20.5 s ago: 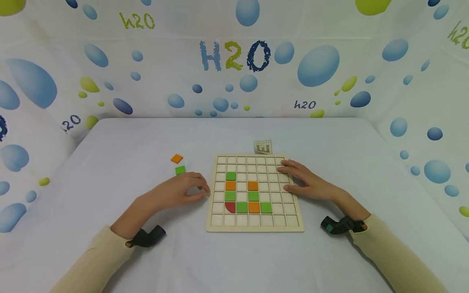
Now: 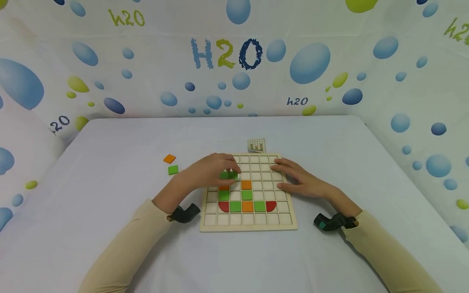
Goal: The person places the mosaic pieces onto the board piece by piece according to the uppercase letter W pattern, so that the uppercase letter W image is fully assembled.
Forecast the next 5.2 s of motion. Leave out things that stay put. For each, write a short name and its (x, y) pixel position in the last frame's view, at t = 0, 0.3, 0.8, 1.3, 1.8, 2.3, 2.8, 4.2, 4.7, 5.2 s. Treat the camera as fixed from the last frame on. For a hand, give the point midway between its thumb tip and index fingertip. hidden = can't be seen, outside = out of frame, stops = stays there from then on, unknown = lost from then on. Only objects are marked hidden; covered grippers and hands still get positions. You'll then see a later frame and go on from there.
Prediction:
green square mosaic tile: (232, 175) (239, 175) (246, 177) (256, 182) (260, 189) (263, 194) (266, 195) stops
left hand: (231, 179) (237, 179) (245, 181) (254, 186) (258, 193) (261, 198) (260, 197) (259, 193) (257, 188) (251, 182)

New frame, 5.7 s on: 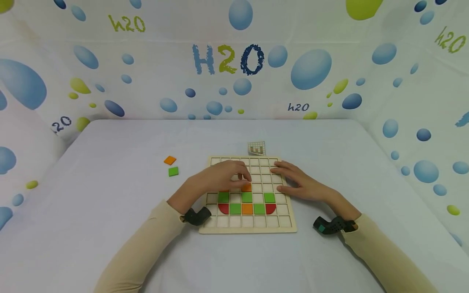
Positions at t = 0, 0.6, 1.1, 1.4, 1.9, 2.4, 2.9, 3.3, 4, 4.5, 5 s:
left hand: (244, 184) (230, 172) (220, 165) (214, 163) (206, 160) (196, 157) (187, 154) (177, 156) (165, 160) (166, 159) (172, 158)

